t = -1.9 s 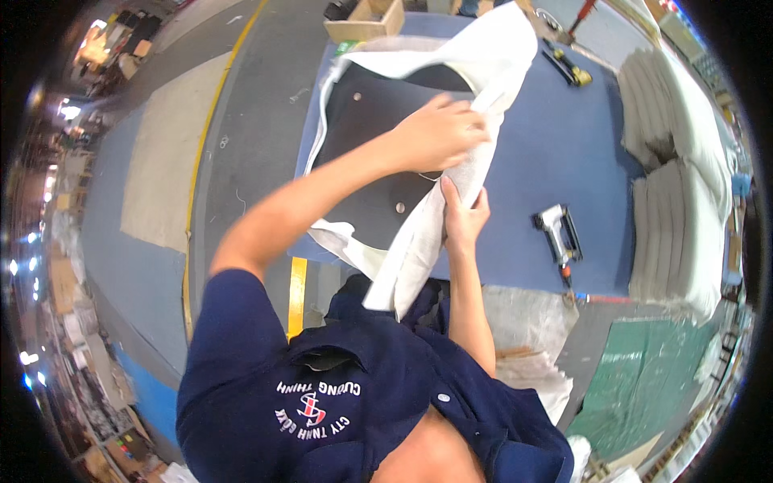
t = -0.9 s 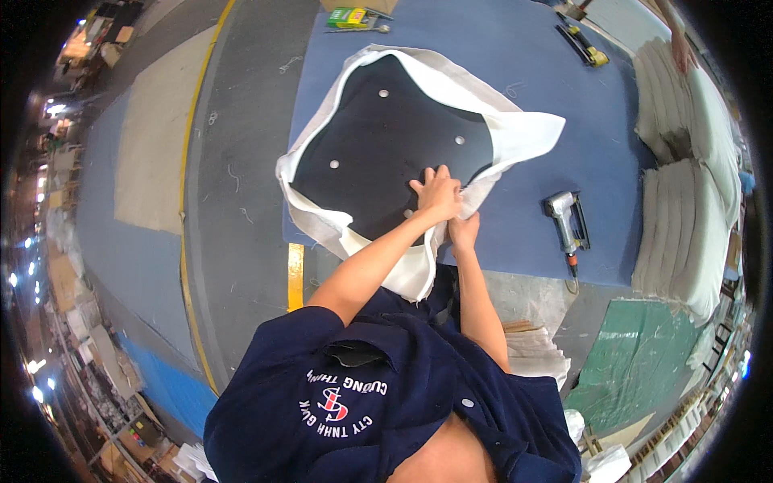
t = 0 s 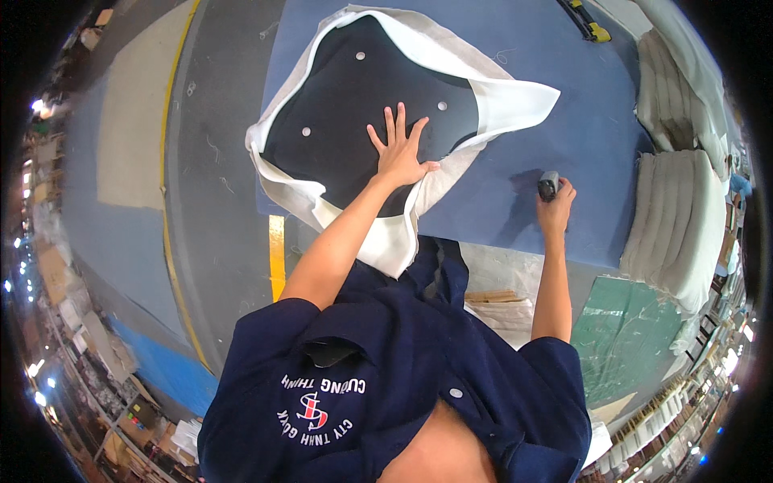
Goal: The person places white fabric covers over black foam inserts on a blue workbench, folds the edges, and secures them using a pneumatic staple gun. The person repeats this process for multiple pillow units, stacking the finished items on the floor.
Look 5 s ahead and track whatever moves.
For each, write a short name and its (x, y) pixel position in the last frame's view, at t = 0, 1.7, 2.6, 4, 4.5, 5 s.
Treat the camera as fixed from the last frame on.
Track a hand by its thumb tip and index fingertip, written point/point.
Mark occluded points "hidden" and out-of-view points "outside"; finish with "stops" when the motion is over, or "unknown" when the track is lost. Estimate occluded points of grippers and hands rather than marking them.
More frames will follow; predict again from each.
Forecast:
black-backed cushion with white fabric cover: (377, 127) (371, 129) (387, 138) (441, 156) (437, 143) (287, 129)
silver pneumatic staple gun: (550, 188) (523, 169) hidden hidden hidden hidden
left hand: (438, 168)/(426, 117) (364, 114)/(353, 87) (255, 96)/(257, 81) (239, 61)/(256, 99) (210, 23)/(270, 29) (234, 37)/(266, 85)
right hand: (541, 193)/(561, 178) (515, 176)/(527, 151) (561, 193)/(557, 176) (298, 122)/(292, 53) (314, 55)/(302, 26) (326, 94)/(314, 54)

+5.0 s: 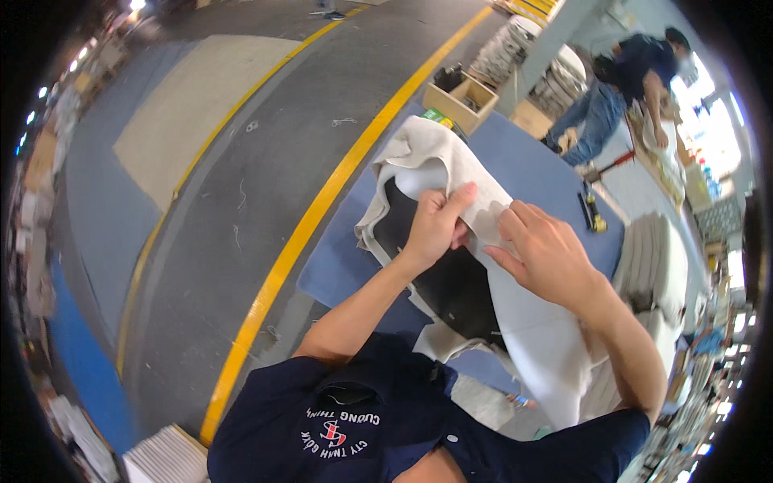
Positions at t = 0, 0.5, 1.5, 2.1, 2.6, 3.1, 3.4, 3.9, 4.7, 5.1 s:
black-backed cushion with white fabric cover: (471, 260) (436, 260) (445, 230) (461, 221) (454, 251) (441, 254) (443, 253) (453, 252) (502, 307) (502, 291)
left hand: (472, 184)/(466, 225) (451, 242)/(449, 263) (449, 230)/(450, 229) (460, 252)/(452, 228) (408, 237)/(397, 217) (394, 229)/(382, 209) (398, 230)/(387, 210) (413, 235)/(405, 214) (474, 272)/(473, 249) (481, 249)/(472, 227)
right hand: (503, 255)/(511, 232) (465, 285)/(474, 274) (438, 149)/(411, 162) (504, 214)/(462, 228) (419, 147)/(394, 145) (391, 155)/(379, 164) (396, 158)/(396, 163) (415, 154)/(418, 164) (513, 203)/(516, 211) (519, 184)/(506, 192)

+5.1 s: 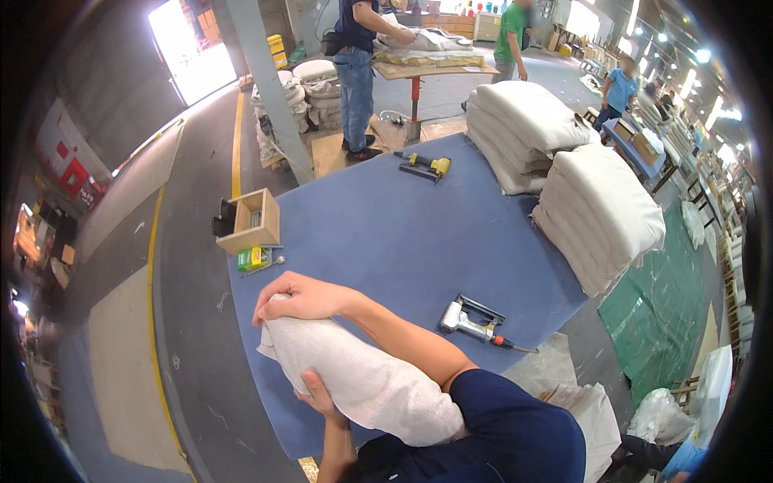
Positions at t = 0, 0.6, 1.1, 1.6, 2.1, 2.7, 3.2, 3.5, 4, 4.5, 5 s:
black-backed cushion with white fabric cover: (356, 378) (360, 369) (365, 382) (358, 352) (336, 345) (341, 335) (345, 357) (356, 389) (288, 464) (297, 424) (312, 418)
left hand: (304, 372)/(301, 348) (312, 363)/(313, 343) (317, 375)/(312, 357) (346, 360)/(325, 336) (359, 359)/(324, 335) (371, 356)/(329, 327) (350, 364)/(314, 342) (370, 393)/(339, 360) outside/(172, 457) (297, 431)/(291, 417) (343, 451)/(336, 410)
right hand: (261, 316)/(265, 326) (293, 310)/(280, 320) (315, 359)/(301, 372) (324, 235)/(288, 258) (284, 243)/(265, 307) (324, 293)/(320, 268) (338, 361)/(342, 298) (365, 408)/(358, 341) outside/(309, 436) (388, 410)/(367, 379) (405, 402)/(391, 369)

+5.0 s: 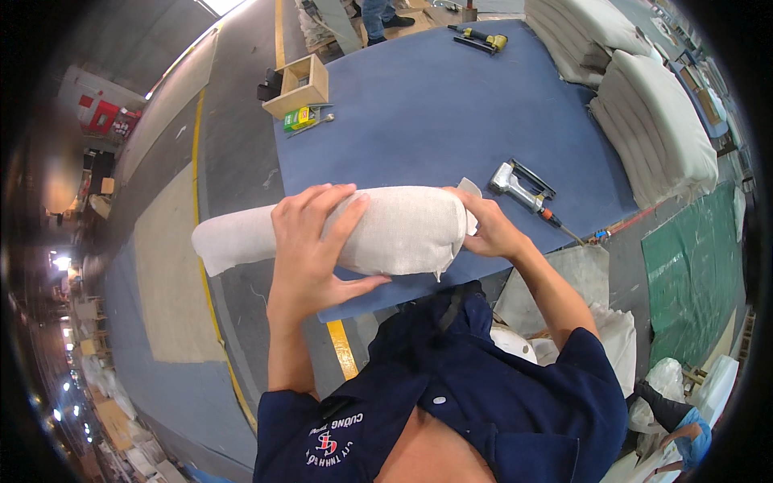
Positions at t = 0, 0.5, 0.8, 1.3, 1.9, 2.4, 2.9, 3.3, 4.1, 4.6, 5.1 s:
black-backed cushion with white fabric cover: (344, 233) (370, 216) (392, 218) (373, 222) (349, 220) (350, 190) (311, 161) (346, 166) (366, 165) (353, 141) (388, 154)
left hand: (374, 277)/(371, 202) (297, 176)/(259, 130) (347, 211)/(344, 210) (319, 188)/(332, 192) (309, 195)/(334, 194) (335, 191)/(327, 176) (338, 182)/(331, 167) (349, 167)/(342, 152) (357, 172)/(347, 157) (380, 168)/(369, 155) (398, 154)/(391, 140)
right hand: (447, 236)/(436, 189) (367, 200)/(353, 130) (350, 166)/(355, 122) (324, 173)/(331, 130) (318, 208)/(323, 153) (231, 125)/(244, 177) (260, 123)/(258, 148) (339, 161)/(332, 106) (310, 100)/(300, 141) (312, 101)/(308, 99) (388, 148)/(394, 96)

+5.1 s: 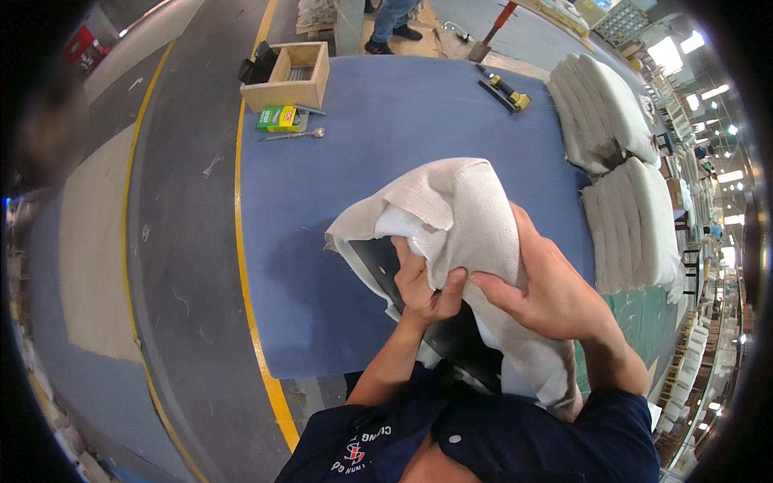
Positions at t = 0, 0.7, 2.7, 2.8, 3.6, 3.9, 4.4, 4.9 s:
black-backed cushion with white fabric cover: (459, 272) (439, 446) (384, 321) (382, 320) (328, 228) (345, 246) (335, 287) (329, 310)
silver pneumatic staple gun: hidden hidden hidden hidden (552, 298) (512, 269) (496, 290) (325, 426)
left hand: (463, 267)/(453, 240) outside (306, 384)/(250, 343) (298, 382)/(246, 340) (207, 325)/(182, 266) (239, 317)/(203, 249) (262, 321)/(213, 268) (252, 328)/(215, 270)
right hand: (481, 283)/(493, 195) (539, 435)/(567, 397) (299, 363)/(255, 348) (295, 363)/(247, 349) (307, 339)/(292, 332) (498, 265)/(513, 237) (478, 280)/(488, 261) (307, 385)/(298, 342)

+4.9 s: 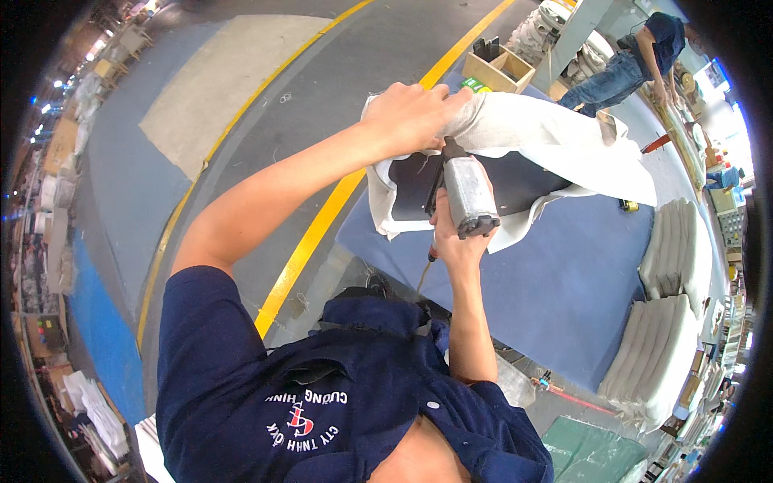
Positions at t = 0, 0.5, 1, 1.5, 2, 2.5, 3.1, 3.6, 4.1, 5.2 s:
black-backed cushion with white fabric cover: (495, 163) (496, 163) (499, 200) (517, 203) (522, 210) (531, 201) (523, 182) (530, 191) (522, 179) (506, 188)
silver pneumatic staple gun: (466, 196) (468, 188) (568, 296) (566, 306) stops
left hand: (435, 141)/(462, 92) (446, 137)/(466, 91) (513, 196)/(528, 163) (552, 210)/(551, 189) (414, 226)/(396, 171) (411, 176)/(394, 140) (530, 161)/(543, 102) (508, 183)/(497, 155) (516, 113)/(488, 137) (461, 243)/(472, 178)
right hand: (441, 196)/(465, 163) (450, 195)/(473, 166) (565, 300)/(582, 273) (606, 248)/(628, 230) (587, 233)/(608, 194) (619, 241)/(631, 226) (569, 184)/(582, 179) (615, 122)/(627, 114) (585, 144)/(576, 146) (565, 135)/(553, 168)

